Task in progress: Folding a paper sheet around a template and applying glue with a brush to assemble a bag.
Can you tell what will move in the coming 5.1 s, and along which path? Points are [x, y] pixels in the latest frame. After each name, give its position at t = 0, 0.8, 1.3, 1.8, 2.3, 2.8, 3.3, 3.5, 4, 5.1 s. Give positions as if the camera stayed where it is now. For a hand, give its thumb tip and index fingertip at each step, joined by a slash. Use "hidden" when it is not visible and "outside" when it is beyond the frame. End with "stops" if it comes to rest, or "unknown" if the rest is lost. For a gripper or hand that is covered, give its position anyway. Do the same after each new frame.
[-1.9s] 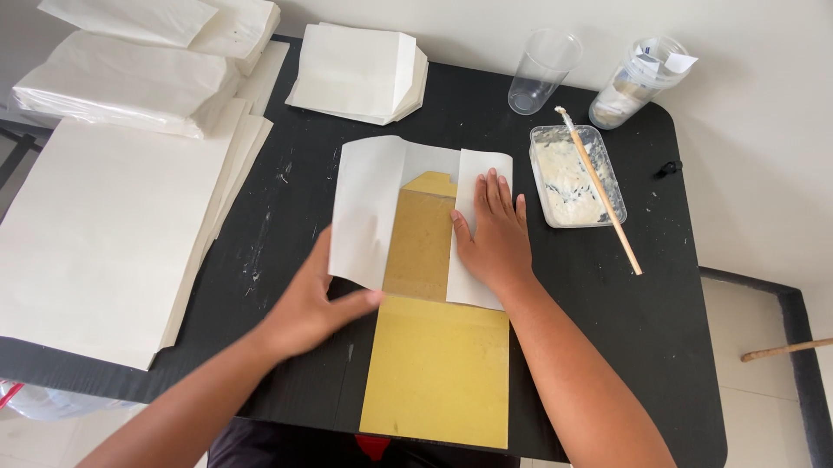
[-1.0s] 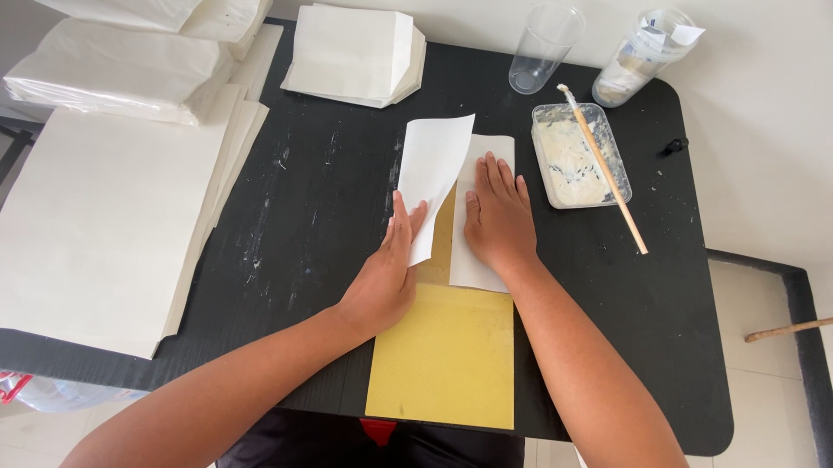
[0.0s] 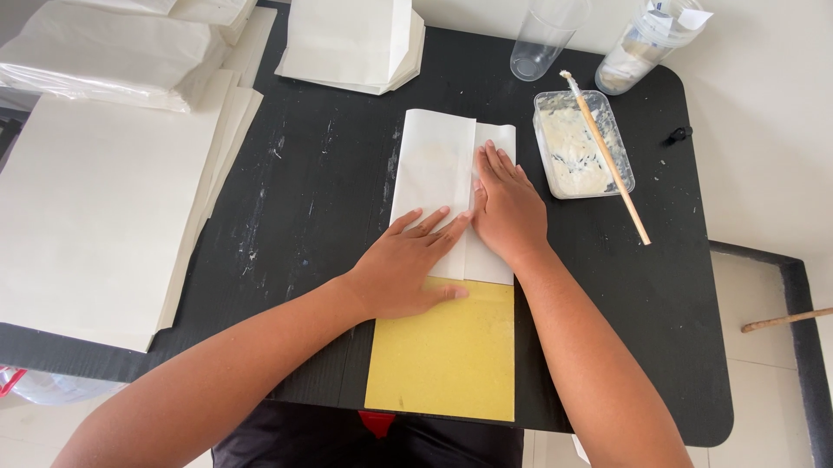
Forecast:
left hand: [468, 292]/[468, 219] [462, 227]/[473, 194] [479, 153]/[482, 128] [456, 263]/[475, 225] [465, 237]/[473, 207] [472, 156]/[480, 137] [481, 157]/[484, 125] [489, 180]/[485, 125] [485, 199]/[485, 142] [489, 182]/[482, 130]
right hand: [479, 183]/[479, 152] [484, 185]/[484, 151] [484, 182]/[489, 149] [487, 185]/[489, 148] [484, 183]/[489, 150] [476, 186]/[489, 151] [442, 279]/[483, 172] [478, 209]/[507, 162] [493, 193]/[499, 160] [494, 193]/[500, 160]

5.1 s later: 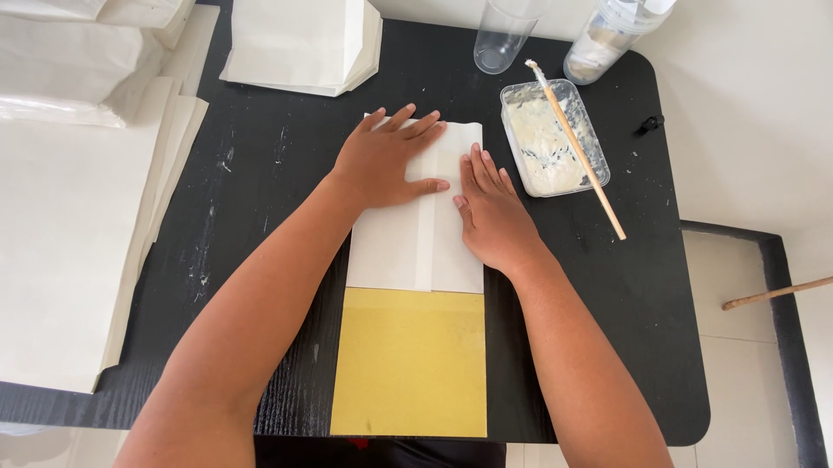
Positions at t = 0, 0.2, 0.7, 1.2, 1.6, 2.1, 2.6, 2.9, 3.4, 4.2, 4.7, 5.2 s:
left hand: [450, 185]/[442, 129] [449, 192]/[443, 133] [417, 356]/[430, 286] [450, 195]/[445, 144] [449, 215]/[446, 156] [403, 300]/[397, 276] [401, 175]/[385, 159] [401, 169]/[380, 154] [400, 168]/[381, 151] [398, 169]/[394, 149] [386, 189]/[408, 181] [411, 203]/[429, 173]
right hand: [456, 196]/[462, 160] [455, 197]/[462, 160] [456, 196]/[461, 161] [456, 197]/[462, 161] [455, 197]/[462, 160] [444, 191]/[458, 165] [447, 172]/[462, 165] [446, 171]/[464, 163] [449, 169]/[465, 161] [443, 171]/[464, 158] [462, 201]/[441, 178] [472, 221]/[455, 169]

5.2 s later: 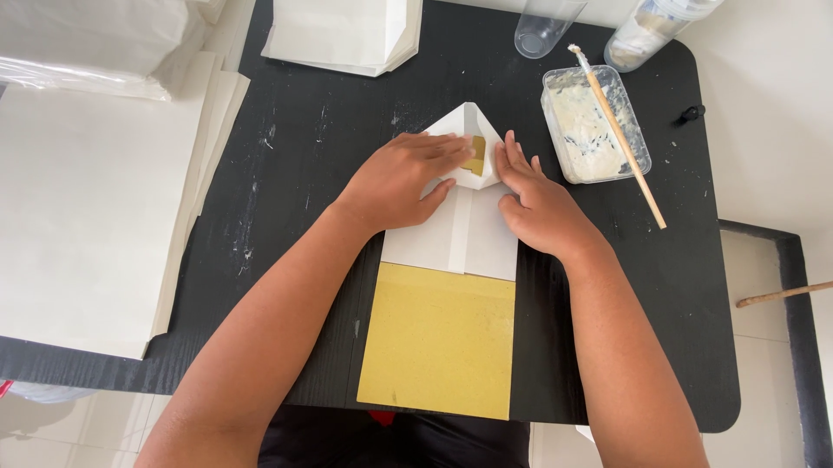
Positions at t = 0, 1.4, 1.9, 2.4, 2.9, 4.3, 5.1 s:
left hand: [453, 184]/[471, 155] [496, 188]/[483, 178] [494, 183]/[483, 174] [477, 200]/[459, 198] [477, 171]/[475, 155] [457, 212]/[466, 195] [443, 214]/[455, 207]
right hand: [512, 204]/[496, 152] [512, 202]/[509, 130] [508, 203]/[511, 131] [506, 203]/[510, 133] [480, 166]/[487, 138] [470, 180]/[489, 145] [452, 205]/[490, 146]

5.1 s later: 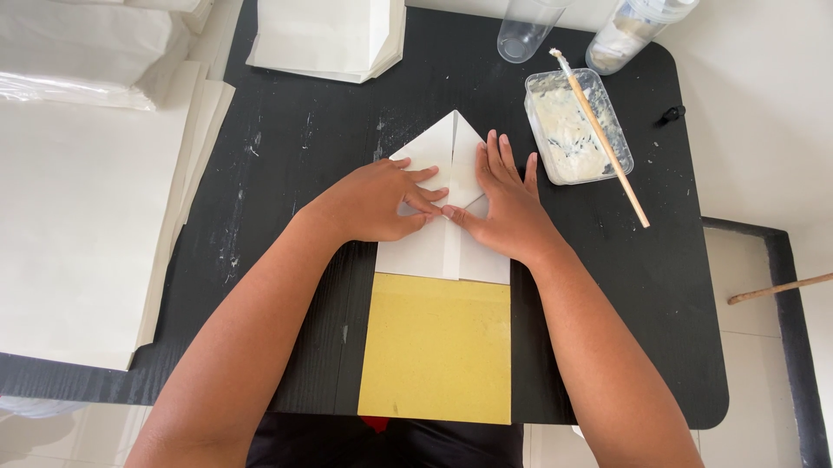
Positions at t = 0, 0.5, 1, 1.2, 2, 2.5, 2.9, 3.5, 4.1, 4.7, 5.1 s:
left hand: [431, 217]/[443, 210] [479, 204]/[479, 143] [473, 227]/[489, 132] [472, 226]/[490, 131] [437, 214]/[456, 183] [480, 179]/[475, 118] [436, 224]/[459, 193] [416, 196]/[439, 177] [439, 205]/[444, 184] [439, 173]/[438, 168] [445, 180]/[448, 163]
right hand: [440, 208]/[477, 149] [437, 217]/[478, 149] [477, 175]/[491, 143] [459, 194]/[482, 146] [442, 208]/[483, 149] [441, 211]/[486, 151] [441, 213]/[485, 150] [468, 209]/[449, 198] [454, 198]/[450, 203] [457, 161]/[455, 158] [486, 164]/[499, 156]

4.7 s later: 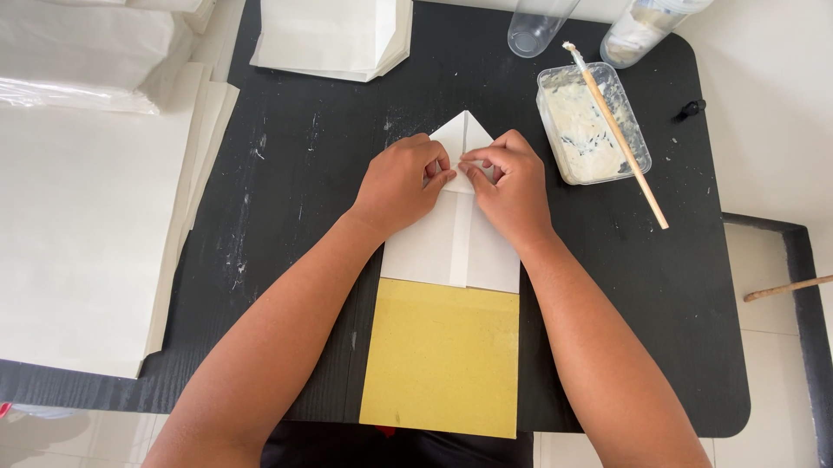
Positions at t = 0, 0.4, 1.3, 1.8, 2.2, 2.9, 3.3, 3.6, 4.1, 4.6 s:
white paper sheet: [456, 207] [455, 207] [437, 200] [450, 201] [452, 198] [460, 189] [484, 221] [458, 249] [446, 262] [464, 237]
yellow cardboard template: [442, 356] [442, 356] [418, 359] [446, 363] [450, 363] [449, 353] [502, 383] [503, 401] [499, 407] [499, 394]
left hand: [446, 175]/[445, 170] [452, 182]/[455, 165] [441, 158]/[410, 99] [453, 184]/[420, 106] [438, 179]/[409, 104] [443, 170]/[416, 134] [457, 203]/[436, 190] [450, 172]/[439, 178] [447, 175]/[451, 167] [428, 170]/[430, 164]
right hand: [464, 162]/[463, 159] [494, 165]/[508, 156] [458, 183]/[489, 119] [461, 183]/[494, 113] [470, 178]/[499, 109] [483, 174]/[517, 104] [482, 173]/[519, 125] [446, 197]/[481, 134] [433, 202]/[467, 140] [453, 191]/[488, 131]

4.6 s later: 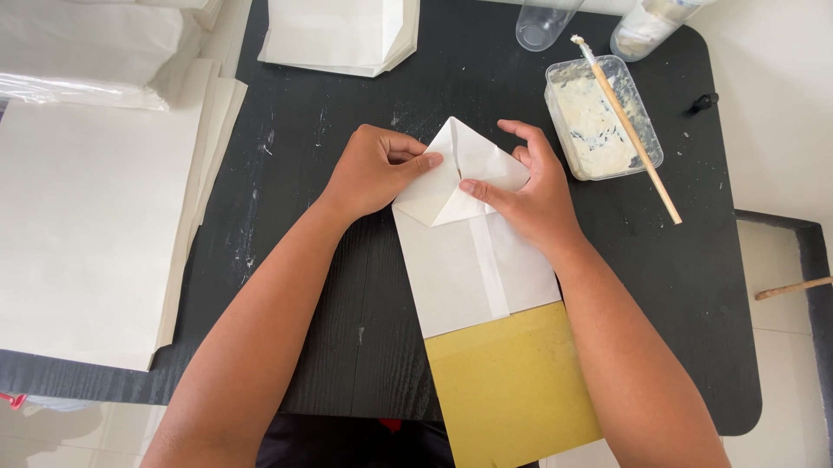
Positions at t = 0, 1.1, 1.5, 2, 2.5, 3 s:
white paper sheet: [474, 231] [474, 238] [473, 237] [454, 245] [471, 228] [474, 224]
left hand: [438, 164]/[440, 158] [468, 182]/[474, 171] [461, 178]/[458, 137] [455, 161]/[460, 160] [431, 154]/[434, 150] [436, 155]/[437, 151]
right hand: [463, 185]/[498, 123] [467, 178]/[498, 124] [479, 173]/[496, 125] [443, 190]/[471, 128] [474, 171]/[508, 116] [476, 170]/[512, 112]

